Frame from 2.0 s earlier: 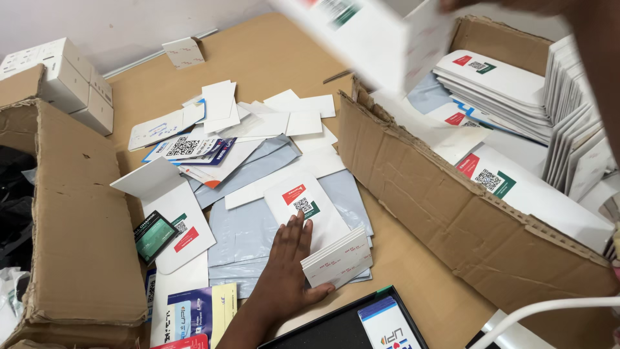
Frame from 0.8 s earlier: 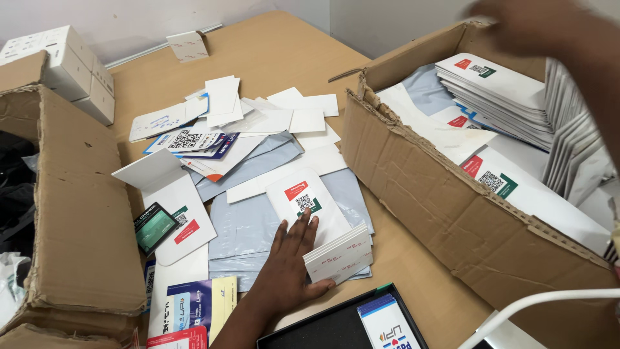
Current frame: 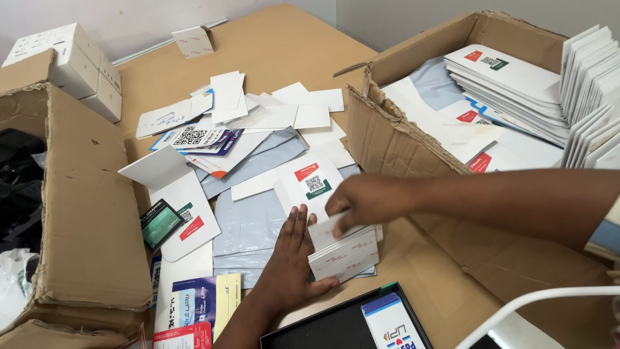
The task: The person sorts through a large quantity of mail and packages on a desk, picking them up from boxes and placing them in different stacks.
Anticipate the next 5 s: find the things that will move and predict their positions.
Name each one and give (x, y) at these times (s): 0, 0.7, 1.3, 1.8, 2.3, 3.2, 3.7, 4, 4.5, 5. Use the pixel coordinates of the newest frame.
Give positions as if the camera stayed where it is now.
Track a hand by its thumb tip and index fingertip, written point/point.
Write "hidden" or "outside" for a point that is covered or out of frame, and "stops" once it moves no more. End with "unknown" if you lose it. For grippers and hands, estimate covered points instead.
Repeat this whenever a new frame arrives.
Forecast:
white QR code stand: (322, 201) (444, 112) (506, 67) (509, 78) (505, 71) (505, 71) (505, 71) (505, 71) hidden hidden
white QR code stand: hidden (321, 214) (321, 214) (321, 214) (321, 214) (327, 205) (338, 173) (416, 41) (498, 52) (504, 63)
left hand: (336, 282)/(310, 219) (337, 283)/(322, 222) (334, 281)/(322, 224) (334, 282)/(322, 225) (338, 284)/(327, 227) (337, 284)/(324, 223) (335, 283)/(313, 215) (337, 283)/(316, 215) stops

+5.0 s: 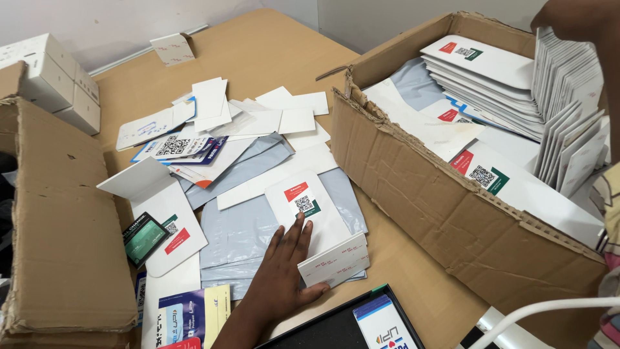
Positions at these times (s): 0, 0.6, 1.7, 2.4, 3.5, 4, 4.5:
white QR code stand: (314, 219) (314, 219) (302, 209) (328, 208) hidden (476, 48) (483, 47)
right hand: (543, 44)/(524, 41) (550, 38)/(520, 32) (342, 250)/(327, 244) (329, 223)/(331, 215) unknown

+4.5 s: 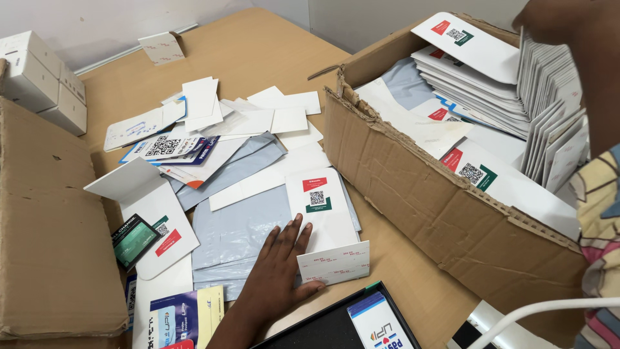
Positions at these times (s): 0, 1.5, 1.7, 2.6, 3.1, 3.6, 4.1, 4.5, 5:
white QR code stand: (477, 48) (480, 70) (480, 70) (480, 70) hidden hidden hidden hidden hidden
white QR code stand: (324, 221) (323, 225) (322, 222) (433, 96) (469, 55) (480, 64) (452, 53) stops
left hand: (326, 290)/(307, 227) (327, 289)/(299, 222) (328, 293)/(298, 222) (317, 272)/(283, 215) stops
right hand: (531, 30)/(526, 24) (344, 253)/(342, 244) (347, 245)/(341, 237) unknown

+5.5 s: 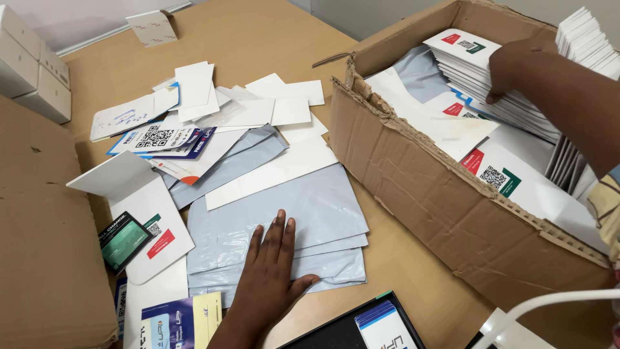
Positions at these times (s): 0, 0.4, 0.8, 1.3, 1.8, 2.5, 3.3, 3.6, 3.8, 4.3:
bunch of gray mailers with a torn flap: (283, 215) (283, 215) (283, 215) (283, 215) (294, 220) (297, 236) (293, 241) (294, 242) (295, 243) (301, 250)
left hand: (320, 279)/(290, 222) (322, 280)/(291, 224) (326, 291)/(298, 233) (324, 290)/(299, 237) (324, 286)/(289, 234) (314, 289)/(287, 230) (315, 284)/(285, 228) (320, 293)/(295, 231) (320, 288)/(300, 234) (309, 285)/(320, 245)
right hand: (488, 104)/(508, 80) (475, 95)/(494, 63) (277, 186)/(254, 121) (329, 276)/(326, 230) (318, 233)/(317, 183) (304, 223)/(314, 187) (297, 217)/(299, 192) (310, 222)/(306, 201) (310, 223)/(308, 199) (310, 232)/(292, 222)

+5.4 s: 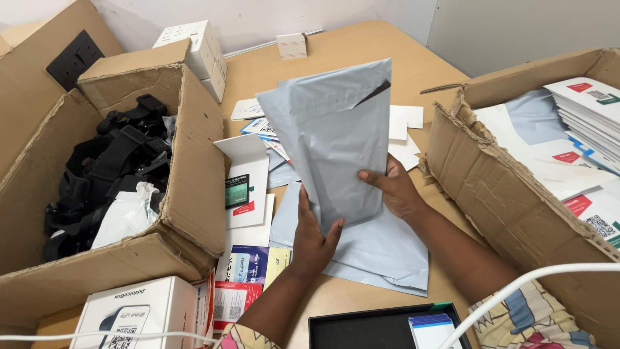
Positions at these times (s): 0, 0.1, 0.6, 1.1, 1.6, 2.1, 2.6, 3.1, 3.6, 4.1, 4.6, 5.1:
bunch of gray mailers with a torn flap: (334, 141) (325, 144) (355, 66) (514, 66) (597, 90) (556, 153) (555, 167) (567, 175) (546, 165) (528, 160) (552, 173) (552, 173)
bunch of plain gray mailers: (358, 244) (358, 244) (358, 244) (358, 244) (358, 244) (358, 244) (358, 244) (358, 244) (358, 244) (358, 244) (347, 240) (343, 240)
left hand: (339, 221)/(299, 188) (338, 220)/(300, 189) (349, 217)/(308, 184) (351, 226)/(321, 185) (352, 229)/(324, 187) (351, 229)/(327, 187) (354, 230)/(331, 187) (356, 231)/(335, 188) (355, 233)/(336, 190) (357, 234)/(339, 192) (365, 279)/(355, 206) (366, 271)/(354, 205)
right hand: (360, 175)/(359, 153) (356, 176)/(356, 153) (393, 129)/(403, 114) (549, 33)/(560, 14) outside (535, 119)/(525, 100) (515, 152)/(545, 141) (562, 169)/(574, 143) (608, 248)/(520, 170) (591, 233)/(510, 175) (386, 229)/(397, 209) (366, 222)/(369, 202)

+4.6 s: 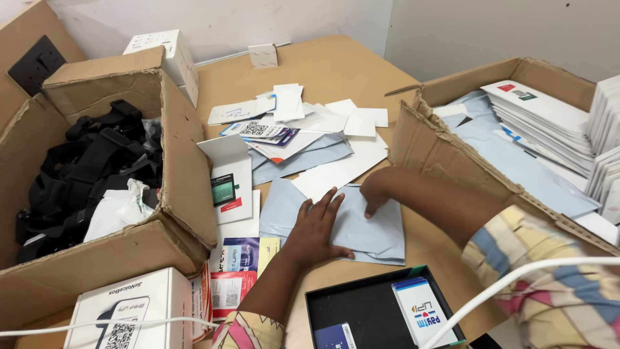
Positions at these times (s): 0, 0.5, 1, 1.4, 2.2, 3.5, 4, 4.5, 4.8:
bunch of plain gray mailers: (339, 223) (339, 223) (335, 208) (307, 122) (327, 159) (317, 183) (318, 184) (316, 153) (328, 148)
left hand: (353, 263)/(340, 196) (354, 255)/(339, 194) (362, 245)/(346, 203) (327, 212)/(276, 183) (312, 199)/(320, 192) (311, 200)/(310, 195) (302, 197)/(313, 191) (287, 196)/(297, 192) (310, 213)/(294, 183)
right hand: (367, 218)/(375, 200) (349, 212)/(349, 195) (357, 196)/(346, 174) (357, 161)/(356, 139) (354, 158)/(357, 139) (335, 175)/(328, 173) (333, 178)/(345, 150) (350, 161)/(353, 138) (356, 165)/(365, 133)

